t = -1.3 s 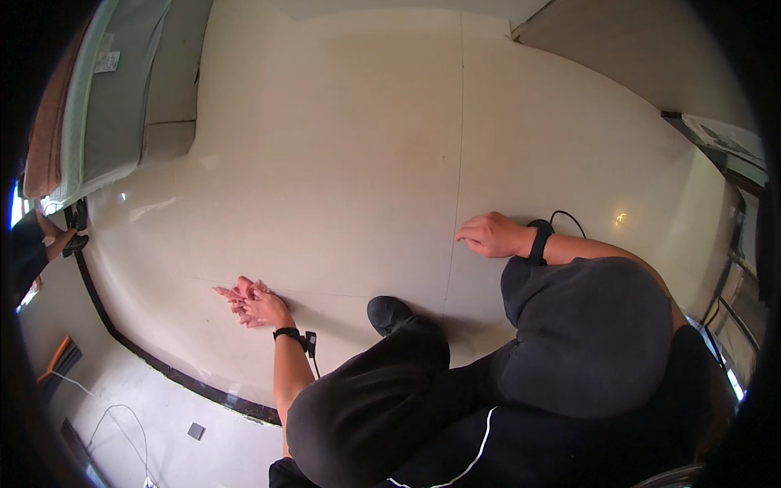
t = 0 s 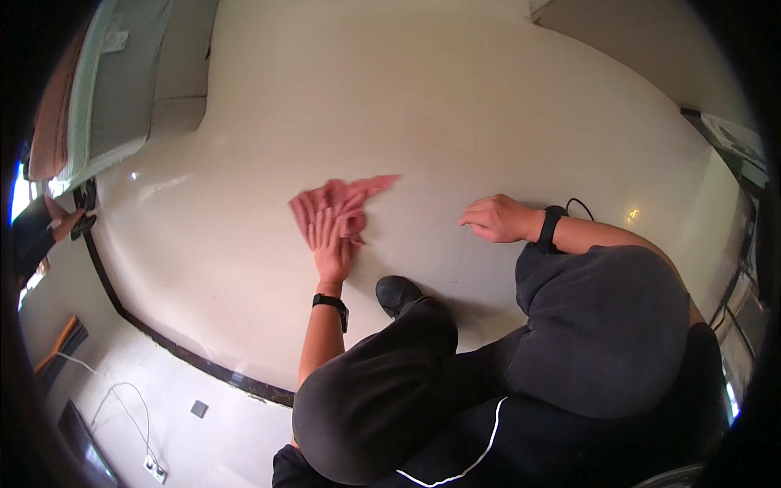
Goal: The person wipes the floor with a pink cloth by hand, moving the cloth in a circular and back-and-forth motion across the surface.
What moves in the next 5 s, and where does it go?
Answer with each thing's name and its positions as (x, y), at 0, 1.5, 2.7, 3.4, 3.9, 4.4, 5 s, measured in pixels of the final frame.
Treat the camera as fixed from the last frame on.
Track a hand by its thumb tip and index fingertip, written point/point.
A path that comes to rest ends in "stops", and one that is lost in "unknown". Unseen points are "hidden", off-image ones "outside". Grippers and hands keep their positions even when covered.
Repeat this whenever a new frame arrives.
pink cloth: (332, 209) (317, 187) (258, 280) (427, 132) (424, 154) (445, 59) (627, 127)
left hand: (346, 234)/(342, 213) (327, 211)/(313, 191) (257, 265)/(256, 264) (435, 170)/(444, 142) (376, 180)/(360, 151) (363, 194)/(350, 170) (357, 196)/(347, 172)
right hand: (475, 223)/(467, 222) (517, 170)/(509, 172) (513, 173)/(504, 174) (520, 184)/(513, 185) (433, 199)/(410, 187) (428, 97)/(415, 64) (609, 123)/(622, 110)

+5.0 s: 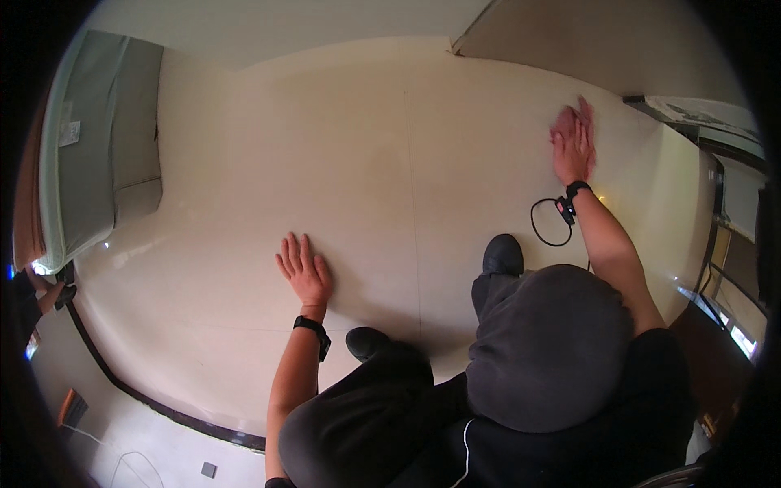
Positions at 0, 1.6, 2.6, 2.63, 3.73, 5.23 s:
pink cloth: (574, 134) (405, 187) (610, 185) (613, 178) (390, 258) (607, 196)
right hand: (554, 135)/(566, 118) (409, 221)/(386, 195) (600, 162)/(620, 169) (600, 155)/(620, 160) (419, 295)/(382, 292) (592, 171)/(611, 167)

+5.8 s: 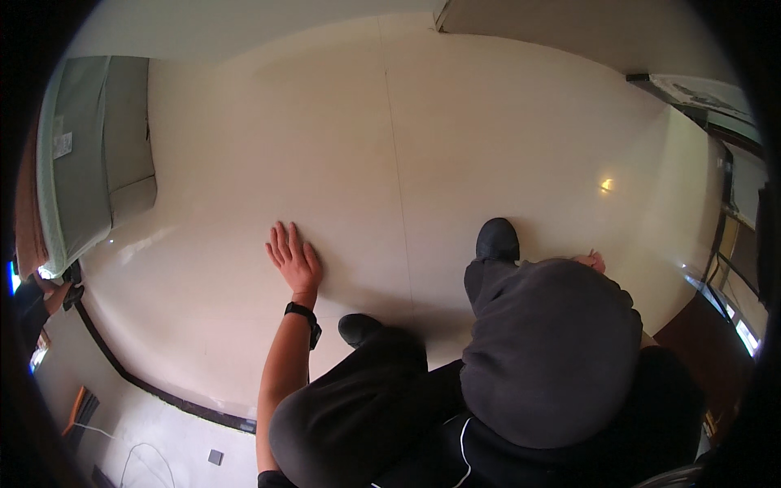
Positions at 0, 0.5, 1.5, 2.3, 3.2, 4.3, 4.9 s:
pink cloth: (591, 262) (583, 172) (378, 236) (474, 74) (394, 112) (377, 119) (427, 63)
right hand: (589, 250)/(598, 264) (571, 153)/(594, 160) (407, 274)/(368, 270) (446, 95)/(457, 60) (399, 140)/(381, 114) (379, 152)/(358, 118) (420, 85)/(417, 46)

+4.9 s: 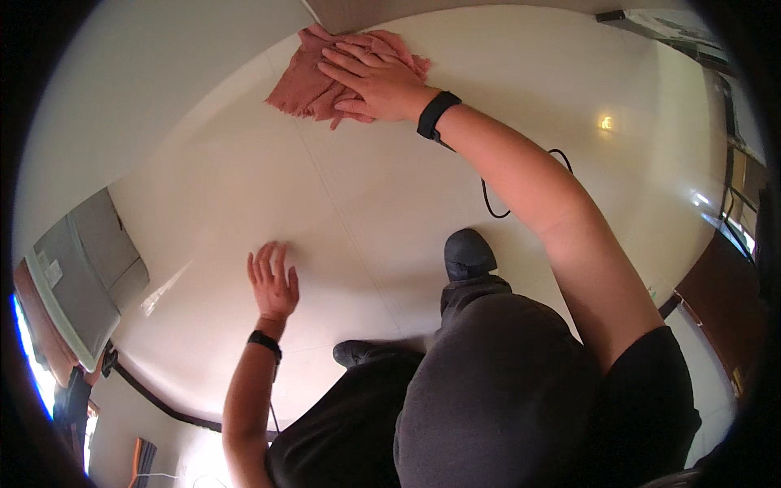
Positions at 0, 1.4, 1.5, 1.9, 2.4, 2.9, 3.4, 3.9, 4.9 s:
pink cloth: (343, 76) (395, 74) (446, 52) (619, 130) (392, 116) (338, 125) (592, 87) (411, 82) (536, 59)
left hand: (290, 265)/(284, 243) (302, 259)/(277, 233) (304, 260)/(278, 234) (301, 255)/(280, 228) (288, 268)/(283, 246) (328, 292)/(318, 302) (283, 261)/(284, 266) (279, 271)/(287, 260) (272, 264)/(276, 260)
right hand: (343, 103)/(326, 61) (389, 107)/(382, 61) (430, 74)/(439, 30) (606, 122)/(626, 120) (368, 166)/(358, 132) (343, 166)/(318, 131) (573, 90)/(592, 72) (391, 122)/(376, 95) (529, 72)/(533, 44)

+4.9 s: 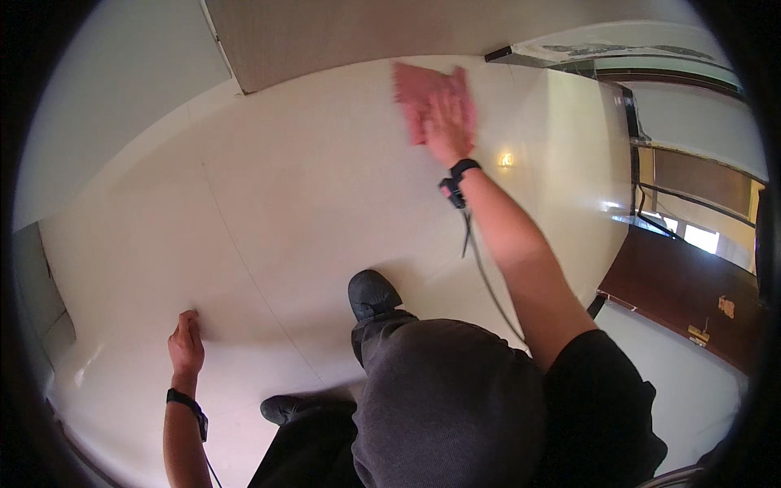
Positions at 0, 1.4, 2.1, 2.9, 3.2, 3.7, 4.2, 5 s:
pink cloth: (436, 104) (349, 136) (262, 161) (268, 146) (263, 146) (259, 276) (235, 255) (374, 116)
left hand: (191, 319)/(195, 315) (195, 322)/(193, 309) (196, 316)/(194, 307) (216, 317)/(219, 311) (240, 307)/(246, 298) (245, 316)/(247, 313) (253, 325)/(255, 322) (247, 288)/(248, 286)
right hand: (428, 117)/(433, 91) (325, 157)/(320, 126) (261, 186)/(242, 156) (252, 179)/(237, 147) (246, 182)/(227, 155) (278, 310)/(248, 307) (250, 287)/(224, 285) (371, 134)/(370, 104)

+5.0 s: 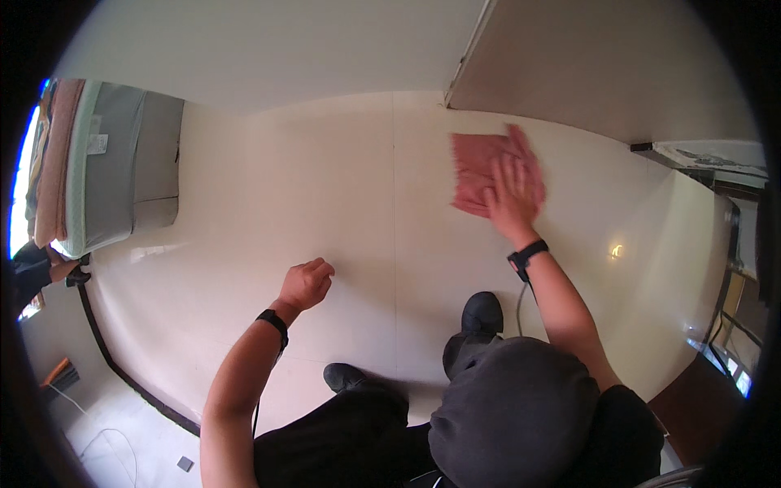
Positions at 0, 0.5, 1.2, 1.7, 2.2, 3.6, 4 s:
pink cloth: (497, 171) (389, 179) (531, 171) (583, 209) (376, 211) (338, 169) (312, 199)
left hand: (327, 274)/(329, 274) (296, 282)/(304, 280) (305, 283)/(310, 283) (304, 318)/(310, 316) (313, 368)/(315, 362) (393, 399)/(386, 397) (416, 380)/(406, 384)
right hand: (489, 187)/(497, 158) (368, 211)/(363, 193) (523, 175)/(530, 152) (566, 197)/(587, 187) (381, 249)/(357, 232) (331, 186)/(322, 159) (316, 215)/(297, 196)

